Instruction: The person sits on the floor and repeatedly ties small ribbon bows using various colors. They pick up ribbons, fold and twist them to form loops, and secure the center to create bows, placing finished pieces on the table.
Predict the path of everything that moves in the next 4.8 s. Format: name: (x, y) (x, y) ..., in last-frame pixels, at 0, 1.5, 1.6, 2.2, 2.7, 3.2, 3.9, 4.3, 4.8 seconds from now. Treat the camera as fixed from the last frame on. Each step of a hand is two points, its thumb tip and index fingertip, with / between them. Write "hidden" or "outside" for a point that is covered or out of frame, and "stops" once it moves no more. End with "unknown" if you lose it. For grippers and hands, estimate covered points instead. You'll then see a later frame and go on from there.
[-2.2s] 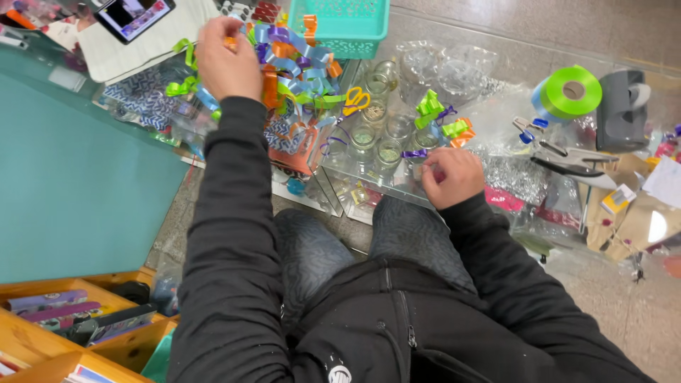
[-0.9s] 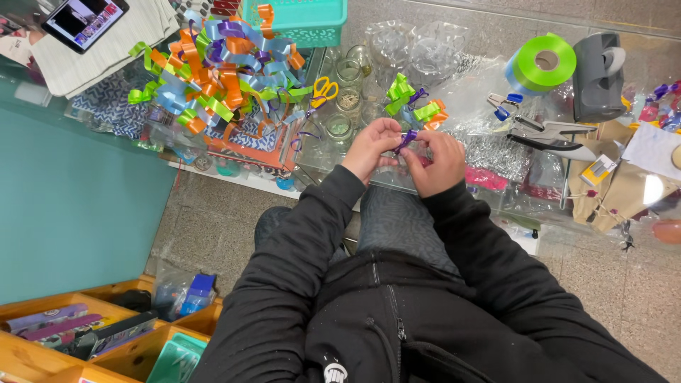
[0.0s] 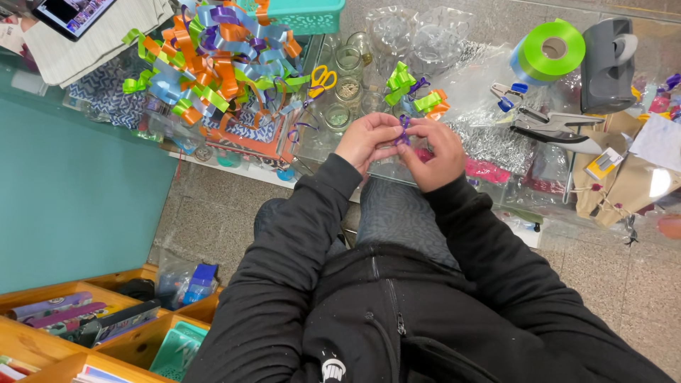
purple ribbon piece: (403, 131) (391, 124) (396, 126) (411, 134) (426, 131) (425, 132) (418, 129) (416, 131) (418, 136)
left hand: (401, 130)/(399, 123) (386, 119)/(388, 110) (390, 123)/(391, 114) (405, 141)/(393, 120) (407, 141)/(402, 130) (408, 144)/(405, 132) (404, 137)/(403, 132) (405, 142)/(405, 134) (400, 144)/(398, 142)
right hand: (397, 143)/(407, 132) (426, 131)/(443, 114) (418, 134)/(416, 132) (416, 130)/(414, 139) (431, 127)/(430, 134) (438, 126)/(431, 129) (411, 135)/(415, 134) (408, 136)/(414, 138) (407, 138)/(414, 141)

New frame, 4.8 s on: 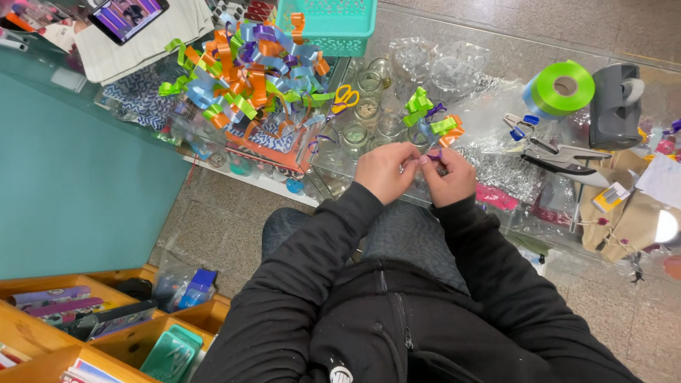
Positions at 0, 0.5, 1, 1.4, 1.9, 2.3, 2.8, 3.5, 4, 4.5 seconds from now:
purple ribbon piece: (434, 156) (438, 153) (435, 155) (432, 157) (431, 155) (416, 176) (413, 173) (428, 167) (427, 167) (421, 167)
right hand: (423, 158)/(428, 161) (429, 156)/(427, 160) (431, 156)/(427, 160) (427, 158)/(426, 161) (443, 154)/(439, 144) (423, 157)/(425, 152) (425, 157)/(428, 155) (421, 162)/(425, 159) (423, 161)/(426, 160) (412, 168)/(421, 170)

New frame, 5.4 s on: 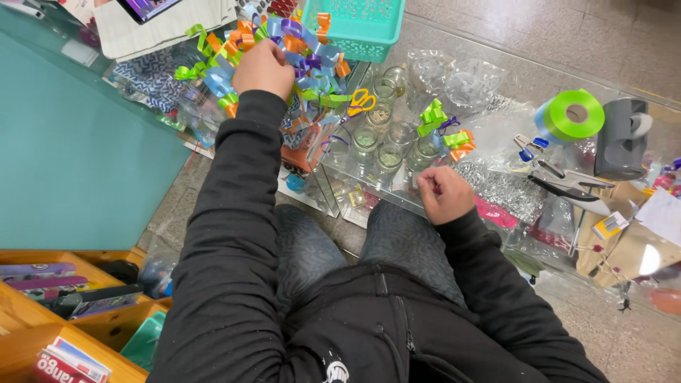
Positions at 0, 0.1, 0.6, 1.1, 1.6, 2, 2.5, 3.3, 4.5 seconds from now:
purple ribbon piece: (279, 45) (260, 29) hidden hidden hidden hidden hidden hidden hidden
lime green ribbon piece: (455, 139) (455, 139) (455, 139) (462, 146) (461, 153) (437, 160) (441, 167) (439, 167) (431, 169)
left hand: (282, 68)/(282, 63) (276, 67)/(276, 58) (399, 136)/(405, 128) (453, 145)/(451, 139) (453, 160)/(448, 158) (425, 166)/(436, 159) (433, 172)/(442, 164) (431, 169)/(437, 164) (423, 158)/(428, 152)
right hand: (422, 178)/(423, 181) (423, 177)/(424, 181) (467, 191)/(472, 193) (530, 198)/(528, 191) (462, 164)/(473, 149) (452, 162)/(453, 154) (446, 164)/(450, 164) (445, 163)/(447, 167) (434, 174)/(439, 183)

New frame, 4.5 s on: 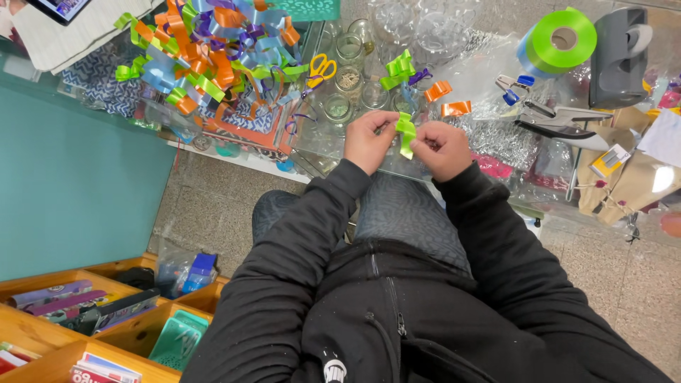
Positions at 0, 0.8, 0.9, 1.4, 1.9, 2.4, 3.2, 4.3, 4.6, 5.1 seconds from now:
lime green ribbon piece: (405, 133) (426, 119) (418, 125) (408, 118) (412, 112) (409, 109) (411, 115) (405, 110) (405, 111) (376, 124)
left hand: (396, 123)/(400, 115) (403, 131)/(407, 126) (404, 133)/(408, 125) (403, 130)/(406, 125) (406, 132)/(407, 128) (403, 126)/(404, 127) (401, 129)/(405, 120) (397, 125)/(399, 124) (397, 124)/(399, 123) (385, 121)/(386, 116)
right hand: (410, 139)/(416, 147) (448, 111)/(444, 119) (434, 120)/(428, 126) (404, 135)/(415, 120) (409, 127)/(419, 126) (412, 123)/(416, 127) (412, 126)/(418, 132) (410, 124)/(415, 128) (410, 123)/(415, 128) (404, 130)/(412, 119)

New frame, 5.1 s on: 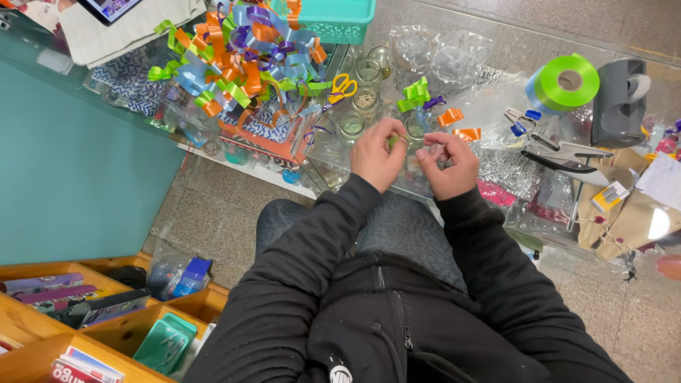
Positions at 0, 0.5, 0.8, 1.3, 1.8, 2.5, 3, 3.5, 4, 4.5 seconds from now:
lime green ribbon piece: (394, 140) (406, 146) (405, 145) (404, 145) (405, 146) (414, 141) (410, 141) (404, 147) stops
left hand: (402, 139)/(403, 134) (412, 145)/(411, 141) (409, 146)/(411, 143) (408, 146)/(410, 143) (409, 145)/(411, 142) (418, 141)/(422, 143) (418, 144)/(419, 144) (410, 149)/(412, 151) stops
right hand: (418, 149)/(426, 139) (424, 144)/(424, 142) (420, 146)/(422, 144) (420, 147)/(420, 146) (420, 147)/(418, 150) (424, 140)/(428, 138) (420, 141)/(424, 141) (417, 148)/(421, 149) stops

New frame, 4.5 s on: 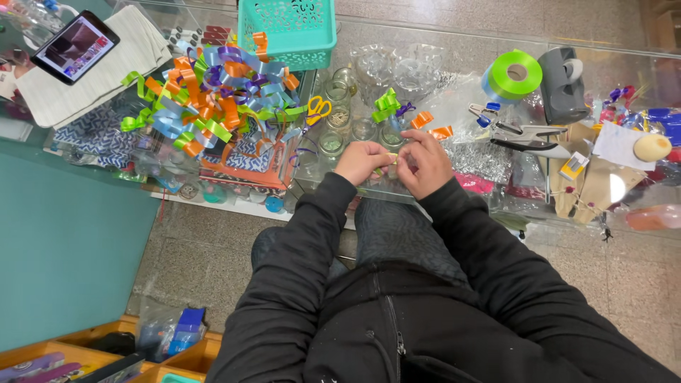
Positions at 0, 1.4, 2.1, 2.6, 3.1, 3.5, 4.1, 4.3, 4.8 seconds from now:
lime green ribbon piece: (388, 159) (258, 89) hidden hidden hidden hidden hidden hidden hidden
orange ribbon piece: (441, 133) (441, 133) (441, 133) (430, 136) (419, 139) (410, 142) (392, 133) (393, 135) (397, 148)
left hand: (392, 160)/(392, 160) (259, 90)/(263, 89) (184, 54)/(160, 35) (351, 111)/(359, 103) (390, 149)/(396, 147) (406, 146)/(402, 138) (388, 137)/(387, 130) (392, 138)/(390, 132) (396, 145)/(397, 139)
right hand: (400, 158)/(402, 157) (460, 156)/(458, 150) (446, 157)/(445, 160) (422, 144)/(421, 120) (436, 140)/(432, 123) (406, 146)/(409, 122) (398, 147)/(405, 139) (399, 144)/(405, 139) (403, 143)/(404, 137)

